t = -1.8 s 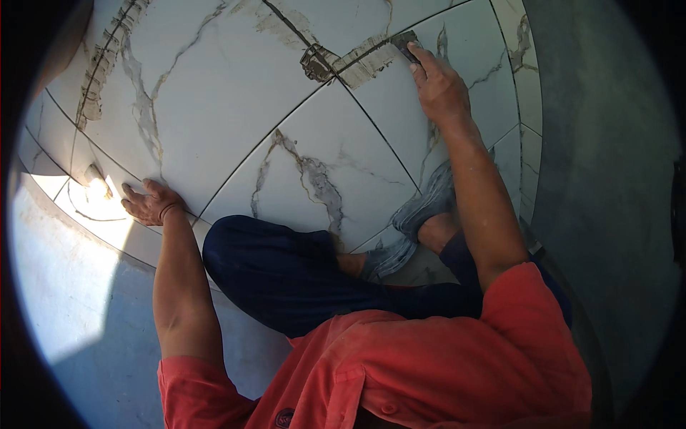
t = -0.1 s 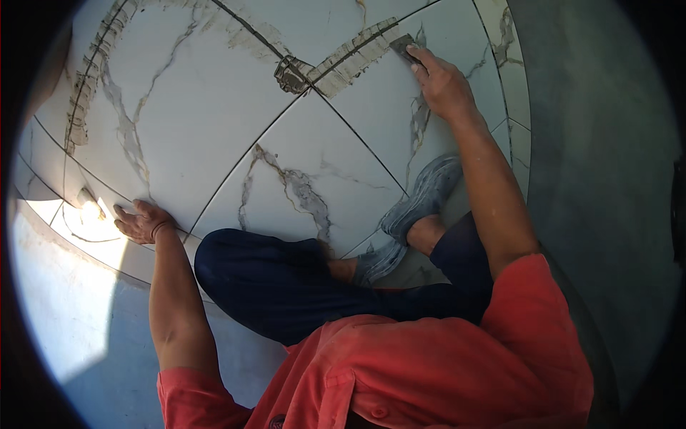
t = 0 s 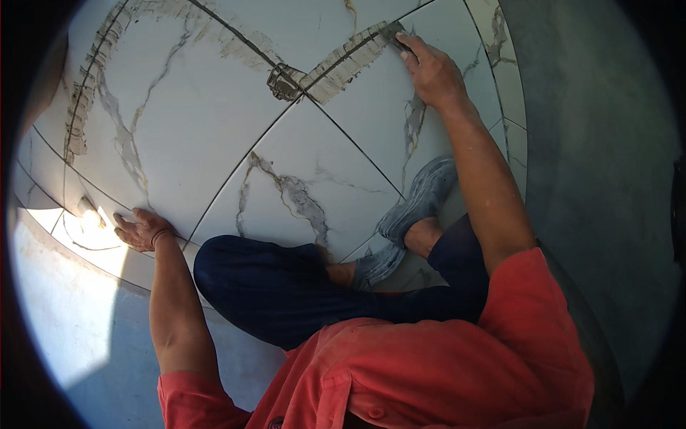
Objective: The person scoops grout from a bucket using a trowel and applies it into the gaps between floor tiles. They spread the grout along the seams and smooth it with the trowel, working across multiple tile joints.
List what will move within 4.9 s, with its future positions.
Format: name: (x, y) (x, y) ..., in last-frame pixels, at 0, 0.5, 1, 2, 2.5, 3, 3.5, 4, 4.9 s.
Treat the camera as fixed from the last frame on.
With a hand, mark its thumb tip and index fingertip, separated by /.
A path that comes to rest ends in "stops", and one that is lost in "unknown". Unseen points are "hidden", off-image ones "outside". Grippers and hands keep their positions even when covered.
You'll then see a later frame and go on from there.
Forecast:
small trowel with wooden handle: (401, 42) (410, 43) (415, 35) (381, 72) (285, 79) (325, 102) (313, 103) (306, 117) (302, 99)
right hand: (404, 53)/(399, 36) (413, 55)/(411, 40) (419, 44)/(416, 29) (384, 84)/(381, 67) (302, 90)/(297, 79) (333, 113)/(331, 94) (310, 100)/(323, 86) (299, 112)/(316, 102) (295, 98)/(309, 91)

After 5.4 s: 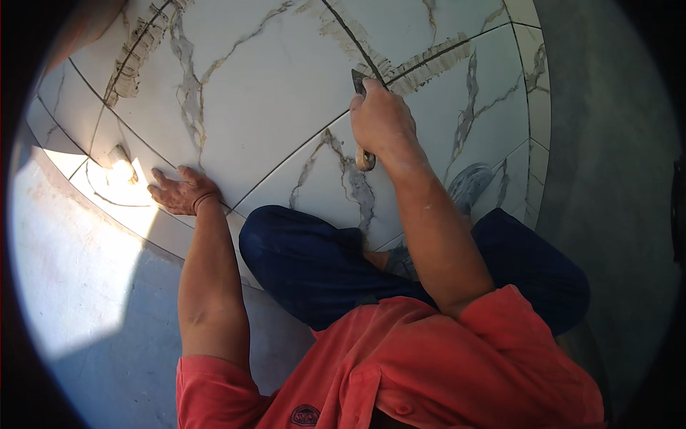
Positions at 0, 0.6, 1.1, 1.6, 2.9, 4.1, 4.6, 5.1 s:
small trowel with wooden handle: (361, 107) (354, 99) (366, 75) (376, 77) (365, 97) (387, 100) (390, 97) (395, 101)
right hand: (369, 89)/(378, 88) (357, 81)/(370, 73) (362, 69)/(375, 66) (371, 70)/(381, 68) (368, 80)/(381, 73) (379, 91)/(392, 81) (379, 91)/(392, 82) (407, 98)/(417, 80)

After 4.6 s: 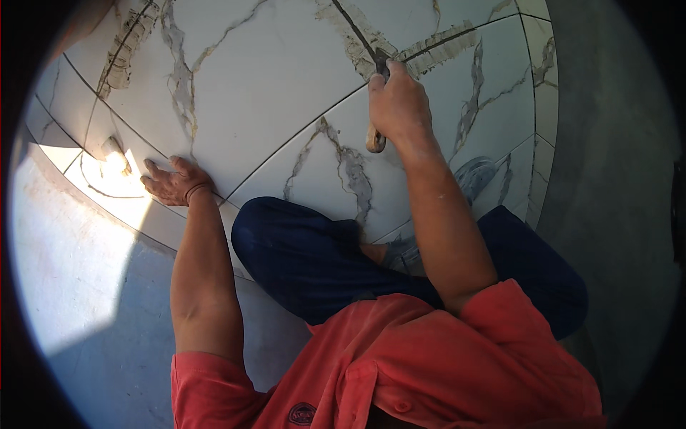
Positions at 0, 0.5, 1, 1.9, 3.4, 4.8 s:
small trowel with wooden handle: (379, 88) (385, 92) (479, 42) (476, 36) (474, 37) (490, 30)
right hand: (368, 82)/(382, 73) (398, 89)/(409, 70) (483, 54)/(481, 33) (476, 51)/(477, 29) (483, 52)/(478, 37) (494, 44)/(492, 30)

